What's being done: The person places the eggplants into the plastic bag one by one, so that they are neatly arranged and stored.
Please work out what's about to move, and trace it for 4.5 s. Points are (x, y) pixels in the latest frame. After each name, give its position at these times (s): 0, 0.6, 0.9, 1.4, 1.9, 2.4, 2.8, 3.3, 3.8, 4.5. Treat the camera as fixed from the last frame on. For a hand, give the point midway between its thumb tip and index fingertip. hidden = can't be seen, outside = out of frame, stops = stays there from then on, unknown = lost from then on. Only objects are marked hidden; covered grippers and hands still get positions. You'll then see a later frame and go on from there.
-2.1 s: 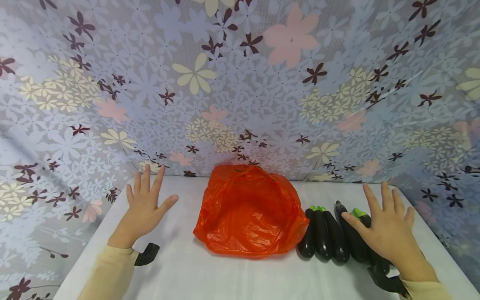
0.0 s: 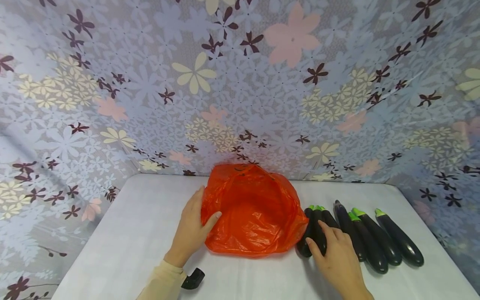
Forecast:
dark purple eggplant with green stem: (307, 234) (307, 234) (307, 234) (307, 234) (304, 234) (303, 233) (305, 231) (308, 229) (314, 221) (319, 217)
right hand: (319, 229) (313, 233) (310, 234) (307, 234) (308, 236) (308, 239) (307, 240) (314, 232) (322, 228) (326, 224)

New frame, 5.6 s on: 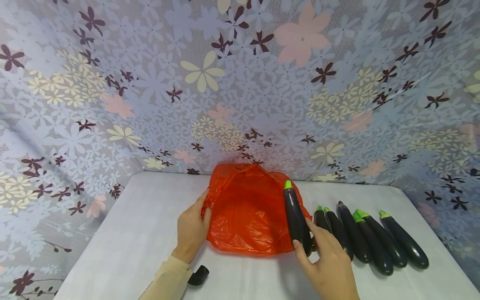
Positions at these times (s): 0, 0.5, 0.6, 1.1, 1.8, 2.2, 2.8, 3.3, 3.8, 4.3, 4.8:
dark purple eggplant with green stem: (296, 220) (268, 226) (264, 226) (251, 222) (241, 217) (234, 215) (228, 213) (222, 214) stops
right hand: (304, 229) (277, 236) (273, 235) (258, 230) (248, 220) (241, 217) (235, 214) (231, 213) (231, 213) (231, 217) (234, 214)

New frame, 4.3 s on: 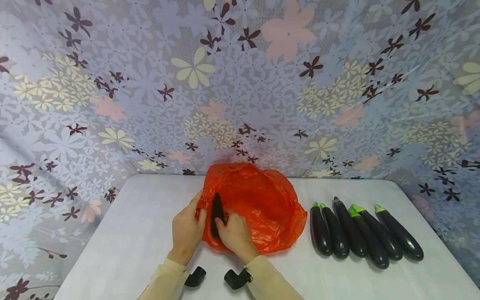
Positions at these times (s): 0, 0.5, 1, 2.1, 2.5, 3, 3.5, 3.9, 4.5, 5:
right hand: (227, 215) (231, 213) (234, 210) (253, 214) (264, 217) (284, 221) (302, 221) (314, 219) (324, 215) (326, 215)

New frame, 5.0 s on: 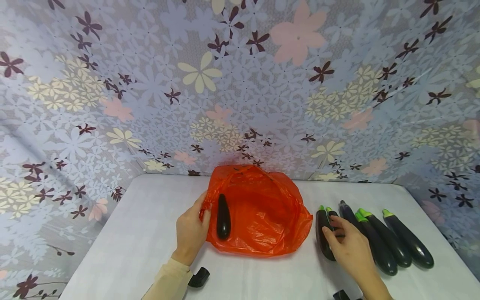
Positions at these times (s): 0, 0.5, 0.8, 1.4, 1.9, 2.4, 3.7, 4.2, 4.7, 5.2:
dark purple eggplant with green stem: (323, 232) (323, 232) (324, 234) (321, 231) (318, 229) (317, 225) (320, 223) (318, 225) (304, 235) (292, 238)
right hand: (332, 221) (333, 225) (333, 228) (329, 233) (327, 233) (327, 231) (336, 225) (338, 225) (332, 227) (322, 234)

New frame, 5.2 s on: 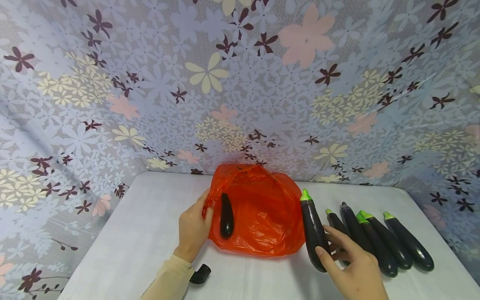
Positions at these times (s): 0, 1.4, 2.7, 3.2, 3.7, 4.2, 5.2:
dark purple eggplant with green stem: (314, 232) (281, 234) (261, 221) (252, 218) (246, 216) (242, 216) (238, 220)
right hand: (323, 234) (288, 236) (268, 222) (259, 218) (253, 214) (250, 213) (247, 217)

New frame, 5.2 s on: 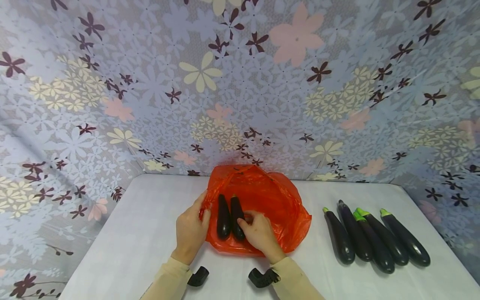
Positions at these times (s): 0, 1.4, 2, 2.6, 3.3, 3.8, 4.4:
right hand: (246, 214) (255, 214) (266, 222) (288, 235) (311, 233) (327, 232) (346, 229)

